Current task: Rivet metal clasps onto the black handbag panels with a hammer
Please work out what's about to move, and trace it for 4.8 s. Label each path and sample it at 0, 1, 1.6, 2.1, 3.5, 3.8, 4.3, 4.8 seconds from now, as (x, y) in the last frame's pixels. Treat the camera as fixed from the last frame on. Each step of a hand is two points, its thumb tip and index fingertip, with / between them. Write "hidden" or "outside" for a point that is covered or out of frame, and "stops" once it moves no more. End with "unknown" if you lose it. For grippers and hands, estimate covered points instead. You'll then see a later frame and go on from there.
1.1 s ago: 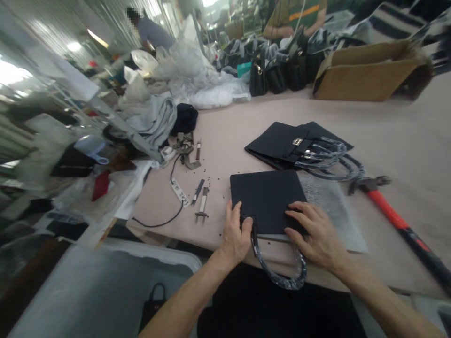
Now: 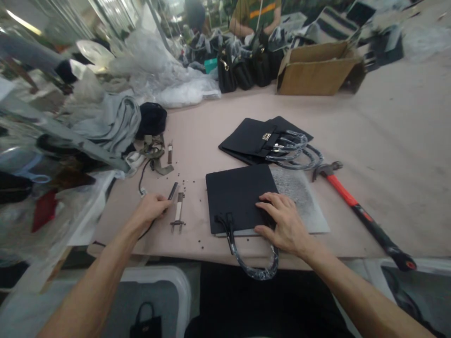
flat dark metal punch: (172, 193) (206, 199) (224, 201) (220, 206) (235, 211) (240, 210) (240, 210) (238, 205)
left hand: (170, 203)/(167, 207) (221, 205)/(216, 200) (233, 204)/(229, 202) (228, 211)/(225, 202) (239, 213)/(241, 211) (242, 213)/(245, 210) stops
right hand: (255, 225)/(255, 206) (253, 225)/(255, 206) (254, 226)/(255, 206) (256, 226)/(255, 205) (255, 226)/(255, 205) (255, 226)/(256, 205) (273, 214)/(273, 200) (349, 211)/(362, 220)

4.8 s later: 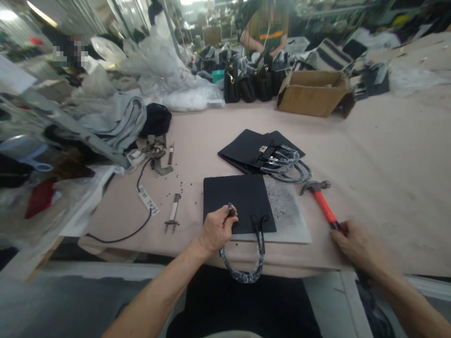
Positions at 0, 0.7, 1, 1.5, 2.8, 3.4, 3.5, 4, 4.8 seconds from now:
claw hammer with red and black handle: (334, 223) (306, 228) (311, 221) (286, 222) (269, 206) (270, 208) (270, 207) (270, 209) (277, 204)
flat dark metal punch: (231, 210) (234, 210) (235, 210) (235, 212) (229, 218) (221, 214) (224, 217) (229, 217) (237, 212)
right hand: (329, 225)/(340, 234) (285, 243)/(293, 247) (294, 223)/(298, 235) (284, 219)/(301, 236) (255, 211)/(266, 208) (255, 210)/(266, 208) (254, 210)/(265, 208) (255, 211)/(266, 208) (271, 198)/(275, 212)

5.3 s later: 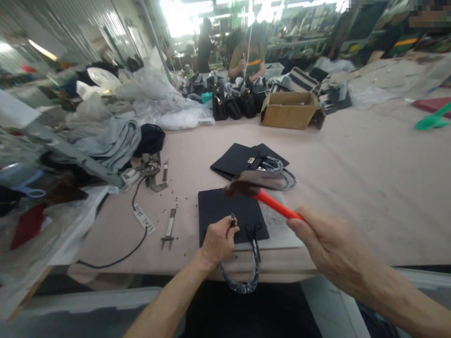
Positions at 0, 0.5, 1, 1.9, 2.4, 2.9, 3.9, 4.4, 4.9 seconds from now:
claw hammer with red and black handle: (298, 219) (294, 230) (259, 213) (262, 214) (262, 212) (265, 211) (263, 213) stops
flat dark metal punch: (233, 221) (234, 221) (236, 222) (186, 208) (181, 215) stops
thin round metal punch: hidden hidden hidden hidden hidden (201, 213) hidden hidden (219, 216)
left hand: (234, 225)/(238, 225) (235, 226)/(238, 226) (236, 228)/(239, 226) (182, 214)/(182, 212) (170, 218)/(169, 222) (217, 227)/(218, 221) (204, 227)/(206, 206) (196, 214)/(197, 216) (221, 211)/(217, 211)
right hand: (288, 221)/(298, 237) (301, 226)/(305, 241) (248, 217)/(257, 215) (248, 216)/(259, 216) (248, 215)/(259, 217) (251, 211)/(260, 217) (252, 213)/(260, 216) stops

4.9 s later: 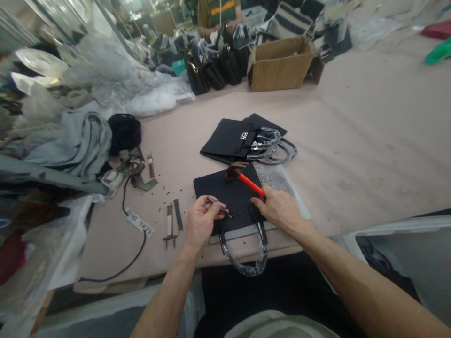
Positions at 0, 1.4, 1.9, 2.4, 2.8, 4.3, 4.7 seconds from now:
claw hammer with red and black handle: (266, 196) (268, 193) (294, 200) (339, 191) (327, 192) hidden hidden
thin round metal punch: (219, 207) (231, 209) (232, 206) (233, 206) (235, 208) (182, 206) (182, 206)
left hand: (220, 201)/(216, 202) (233, 210)/(238, 211) (234, 209)/(238, 212) (234, 211)/(238, 213) (235, 211)/(239, 215) (199, 212)/(198, 212) unknown
right hand: (254, 198)/(262, 196) (259, 191)/(265, 200) (286, 206)/(299, 219) (303, 206)/(305, 220) (324, 190)/(334, 208) (251, 216)/(246, 191) unknown

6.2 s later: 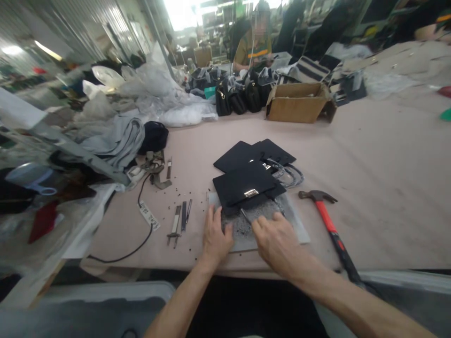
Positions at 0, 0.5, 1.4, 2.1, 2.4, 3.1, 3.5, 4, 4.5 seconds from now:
black handbag panel with metal clasp: (247, 184) (244, 221) (236, 216) (242, 216) (243, 214) (241, 214) (244, 219) (251, 232) (253, 233)
two-pronged metal punch: (175, 224) (175, 224) (173, 220) (165, 228) (178, 221) (204, 222) (205, 228) (209, 240) (212, 238)
left hand: (228, 223)/(221, 207) (214, 261)/(213, 236) (174, 224)/(172, 224) (174, 231)/(168, 233) (188, 223)/(183, 222) (212, 226)/(212, 222) (213, 230)/(214, 227) (219, 244)/(220, 240) (222, 241)/(222, 238)
right hand: (261, 230)/(257, 234) (251, 303)/(242, 298) (255, 239)/(257, 224) (245, 247)/(240, 221) (244, 246)/(239, 221) (273, 234)/(276, 225) (269, 264)/(256, 262) (230, 269)/(227, 264) (237, 271)/(238, 280)

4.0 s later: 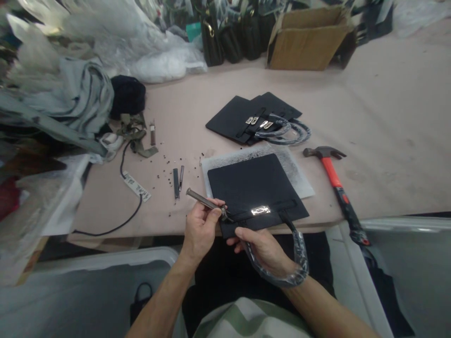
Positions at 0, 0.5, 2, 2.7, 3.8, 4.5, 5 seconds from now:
black handbag panel with metal clasp: (255, 193) (258, 194) (254, 192) (250, 189) (245, 170) stops
claw hammer with red and black handle: (338, 187) (338, 187) (338, 187) (338, 187) (338, 187) (367, 180) (320, 148)
two-pronged metal punch: (209, 204) (213, 201) (208, 208) (203, 205) (219, 183) (224, 183) (225, 181)
left hand: (220, 207)/(221, 203) (224, 203)/(224, 201) (219, 211)/(220, 208) (215, 206)/(215, 203) (224, 191)/(228, 187) stops
right hand: (234, 230)/(230, 226) (242, 232)/(243, 239) (237, 227)/(237, 229) (239, 221)/(235, 226) (300, 203)/(295, 204) (350, 162)/(356, 172) (301, 158)/(310, 175)

